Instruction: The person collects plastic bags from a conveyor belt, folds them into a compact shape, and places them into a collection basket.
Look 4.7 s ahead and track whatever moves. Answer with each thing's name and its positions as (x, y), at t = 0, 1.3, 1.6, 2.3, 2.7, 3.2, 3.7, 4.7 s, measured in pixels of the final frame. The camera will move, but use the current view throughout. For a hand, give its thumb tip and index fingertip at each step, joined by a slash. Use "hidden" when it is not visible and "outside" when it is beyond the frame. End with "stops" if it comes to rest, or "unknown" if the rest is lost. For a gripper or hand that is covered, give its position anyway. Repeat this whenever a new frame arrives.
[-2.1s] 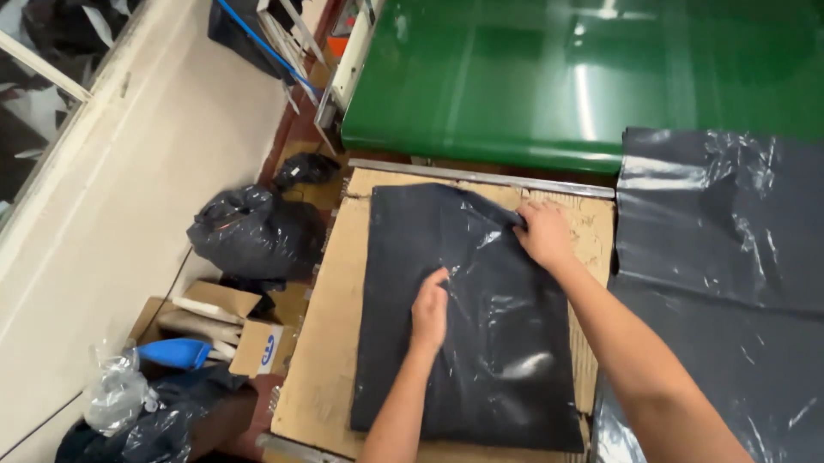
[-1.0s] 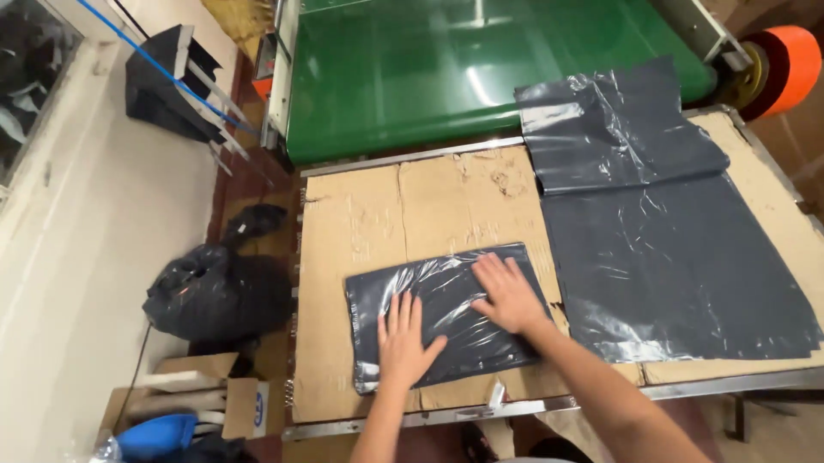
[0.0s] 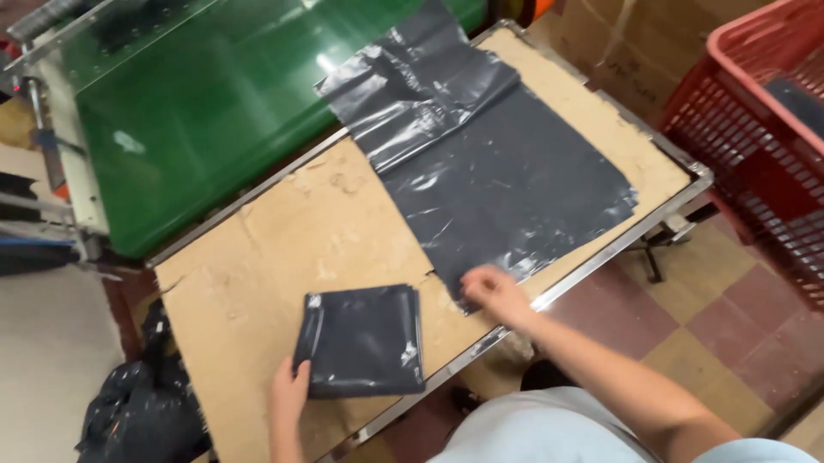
black plastic bag: (362, 341) (346, 357) stops
black plastic bag: (476, 161) (562, 228) (582, 220) (505, 211) (511, 216) (519, 239) (526, 238) (539, 241)
right hand: (470, 286)/(465, 283) outside/(813, 206) (815, 124)/(799, 106) (520, 92)/(529, 76) (498, 91)/(490, 76) (619, 165)/(614, 170) (544, 200)/(528, 166) (613, 265)/(620, 271)

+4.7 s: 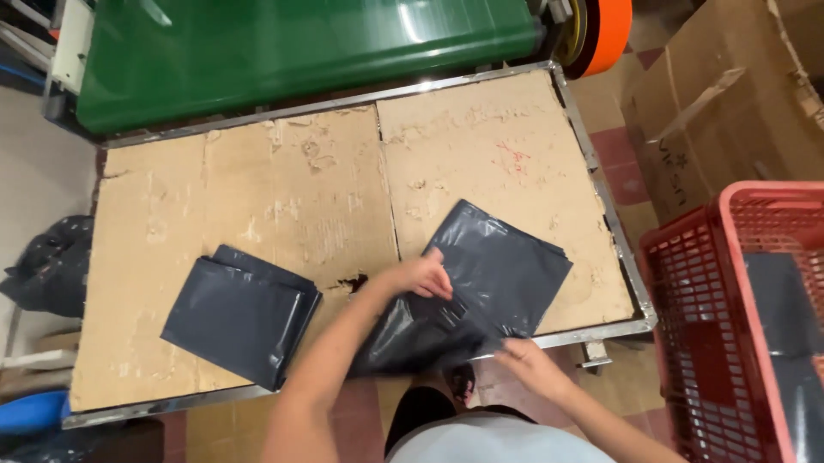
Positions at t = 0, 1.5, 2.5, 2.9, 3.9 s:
black plastic bag: (242, 316) (290, 300) hidden hidden hidden
black plastic bag: (470, 289) (421, 320) (197, 313) (209, 298) (488, 400)
left hand: (445, 267)/(448, 287) (177, 300)/(177, 298) (176, 304)/(152, 286) (229, 295)/(203, 266) (466, 330)/(410, 253)
right hand: (494, 353)/(498, 362) (458, 306)/(463, 307) (252, 327)/(263, 293) (220, 374)/(207, 325) (485, 362)/(503, 322)

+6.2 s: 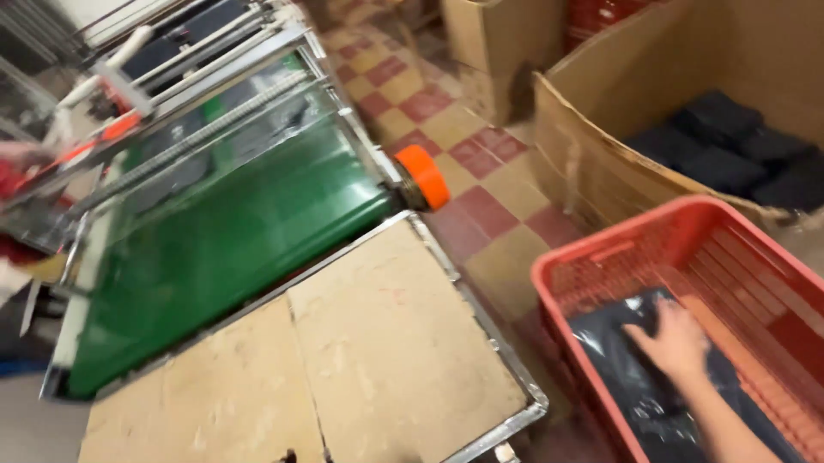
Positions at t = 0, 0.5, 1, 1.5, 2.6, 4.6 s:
black plastic bag: (637, 360) (586, 400) hidden hidden hidden hidden
black plastic bag: hidden hidden (101, 193) (101, 193) (101, 193) outside
right hand: (622, 328)/(655, 299) (424, 421)/(428, 399) (307, 460)/(328, 411) (324, 456)/(336, 409) (289, 355)/(301, 347) outside

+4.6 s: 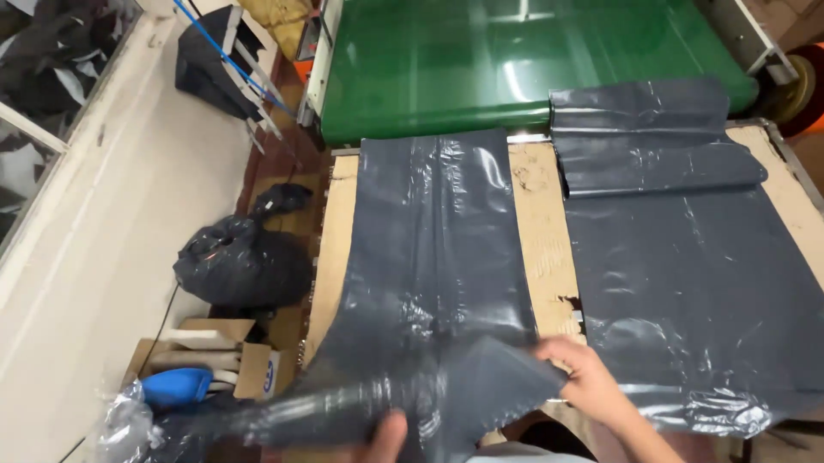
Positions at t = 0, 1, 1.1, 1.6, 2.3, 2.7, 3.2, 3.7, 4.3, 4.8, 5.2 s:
black plastic bag: (431, 302) (444, 238) (445, 236) (444, 246) (447, 291) (450, 296) (454, 286) (456, 294) (440, 301) stops
black plastic bag: (682, 257) (682, 257) (682, 257) (682, 257) (682, 257) (682, 257) (682, 257) (682, 257) (614, 243) (603, 242) (604, 212)
right hand: (536, 369)/(530, 359) (536, 286)/(546, 278) (526, 240)/(539, 222) (476, 171)/(479, 143) (510, 324)/(507, 296) (441, 272)/(451, 233) (431, 354)/(432, 308) (500, 325)/(489, 328) (821, 338)/outside (814, 303)/(814, 295) outside

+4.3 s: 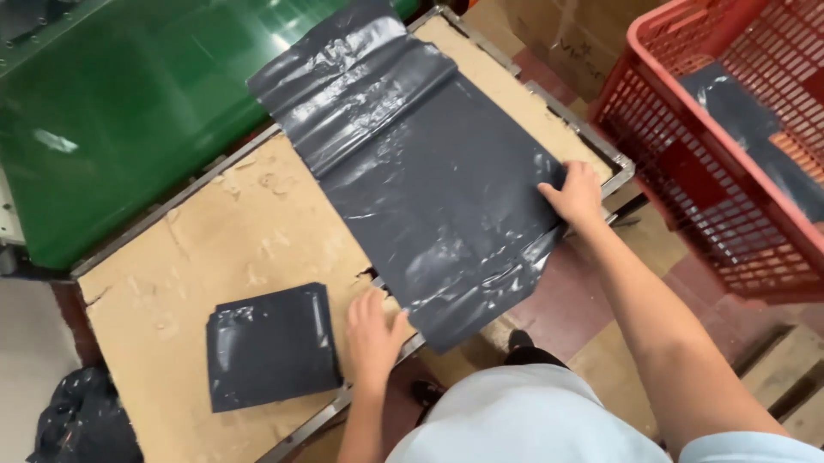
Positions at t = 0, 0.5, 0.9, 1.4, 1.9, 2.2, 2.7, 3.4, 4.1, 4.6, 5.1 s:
black plastic bag: (418, 174) (416, 177) (400, 155) (505, 242) (443, 214) (434, 196) (446, 195) (441, 191) (453, 230) (451, 227) (459, 231)
left hand: (397, 316)/(376, 296) (430, 310)/(421, 285) (436, 299)/(403, 271) outside/(510, 399) (333, 190)/(316, 181) (323, 154)/(302, 159) (337, 149)/(314, 146) (333, 149)/(373, 150) (381, 279)/(360, 255) (382, 282)/(385, 275) (433, 299)/(425, 284)
right hand: (539, 187)/(561, 168) (517, 165)/(521, 155) (516, 124)/(514, 122) (759, 204)/(727, 188) (537, 96)/(536, 94) (459, 99)/(471, 93) (442, 96)/(463, 78) (438, 80)/(442, 73) (535, 177)/(511, 161) (550, 186)/(537, 185) (572, 221)/(561, 222)

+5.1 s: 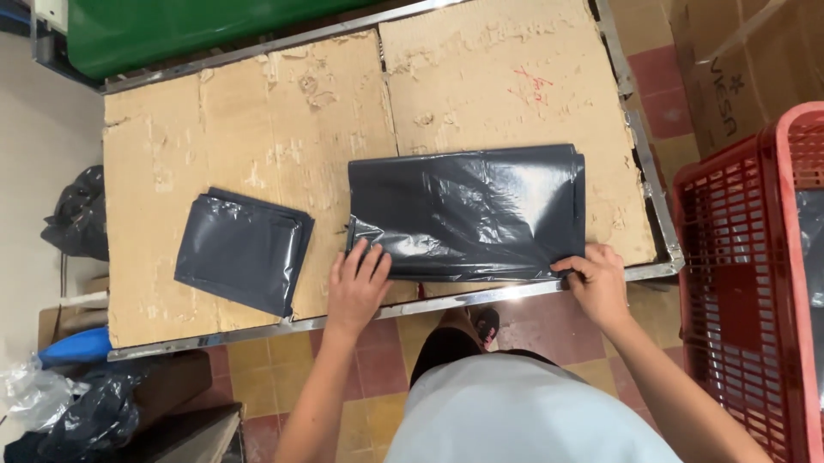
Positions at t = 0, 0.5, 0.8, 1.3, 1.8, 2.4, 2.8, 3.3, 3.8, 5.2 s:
black plastic bag: (466, 215) (512, 242) (550, 214) (548, 238) (208, 258) (207, 263) (217, 288) (794, 342) outside outside
left hand: (390, 277)/(387, 260) (506, 302)/(493, 294) (486, 158)/(494, 180) (515, 213)/(504, 203) (175, 242)/(155, 245) (218, 225)/(203, 219) (209, 239)/(206, 223) (636, 278)/(636, 257) (792, 308)/(790, 281) outside
right hand: (572, 273)/(559, 268) (495, 316)/(489, 299) (576, 261)/(567, 262) (576, 260)/(574, 253) (292, 263)/(299, 251) (255, 258)/(279, 209) (251, 254)/(245, 222) (815, 337)/(820, 328) outside outside

